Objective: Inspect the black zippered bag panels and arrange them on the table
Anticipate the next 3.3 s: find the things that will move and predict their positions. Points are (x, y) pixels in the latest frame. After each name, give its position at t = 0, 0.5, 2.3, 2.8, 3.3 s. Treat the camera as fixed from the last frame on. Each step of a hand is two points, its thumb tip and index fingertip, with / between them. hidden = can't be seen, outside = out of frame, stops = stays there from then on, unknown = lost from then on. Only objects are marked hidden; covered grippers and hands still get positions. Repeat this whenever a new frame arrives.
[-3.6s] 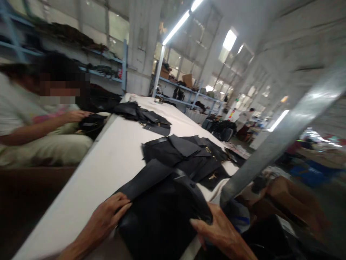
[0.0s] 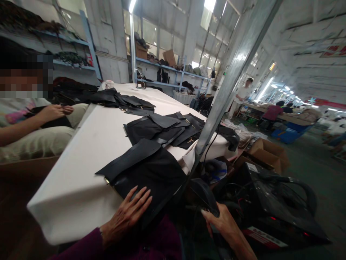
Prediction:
black handheld trimmer with hose: (205, 196) (193, 185) (213, 194) (183, 188) (189, 183)
black zippered bag panel: (146, 177) (146, 173) (147, 159) (144, 155) (143, 156)
left hand: (142, 208)/(153, 199) (142, 206)/(153, 196) (159, 173)/(158, 173) (158, 165)/(159, 165) (159, 163)/(161, 166)
right hand: (202, 209)/(206, 215) (190, 196)/(196, 203) (207, 217)/(209, 219) (179, 209)/(180, 203) (185, 199)/(190, 203)

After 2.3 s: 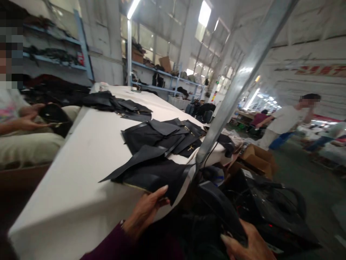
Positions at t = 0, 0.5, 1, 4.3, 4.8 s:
black handheld trimmer with hose: (223, 209) (191, 204) (197, 198) (124, 167) (111, 158)
black zippered bag panel: (151, 173) (148, 168) (146, 169) (128, 155) (122, 155)
left hand: (166, 190)/(163, 189) (164, 179)/(163, 179) (164, 177)/(165, 179) (90, 167)/(91, 173) (92, 168)/(97, 172)
right hand: (220, 237)/(221, 237) (190, 230)/(190, 222) (196, 218)/(200, 222) (124, 177)/(129, 181) (113, 170)/(117, 172)

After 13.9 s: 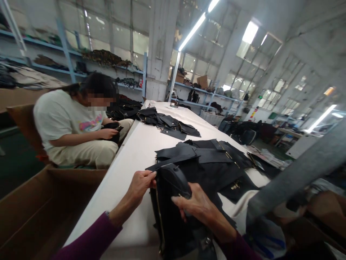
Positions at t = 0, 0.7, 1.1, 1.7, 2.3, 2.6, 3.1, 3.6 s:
black handheld trimmer with hose: (176, 181) (234, 200) (212, 179) (209, 164) (223, 207) (267, 255) (251, 254) outside
black zippered bag panel: (178, 213) (189, 205) (184, 196) (182, 201) (181, 209) (184, 210) (184, 215) (187, 211)
left hand: (161, 173)/(157, 183) (184, 175)/(186, 174) (186, 163)/(185, 167) (181, 169)/(180, 173) (176, 170)/(174, 173) (178, 175)/(175, 180) (182, 186)/(180, 183) (180, 188)/(177, 182)
right hand: (174, 197)/(178, 203) (230, 213)/(236, 225) (209, 191)/(214, 197) (206, 174)/(210, 183) (220, 229)/(229, 242) outside outside outside

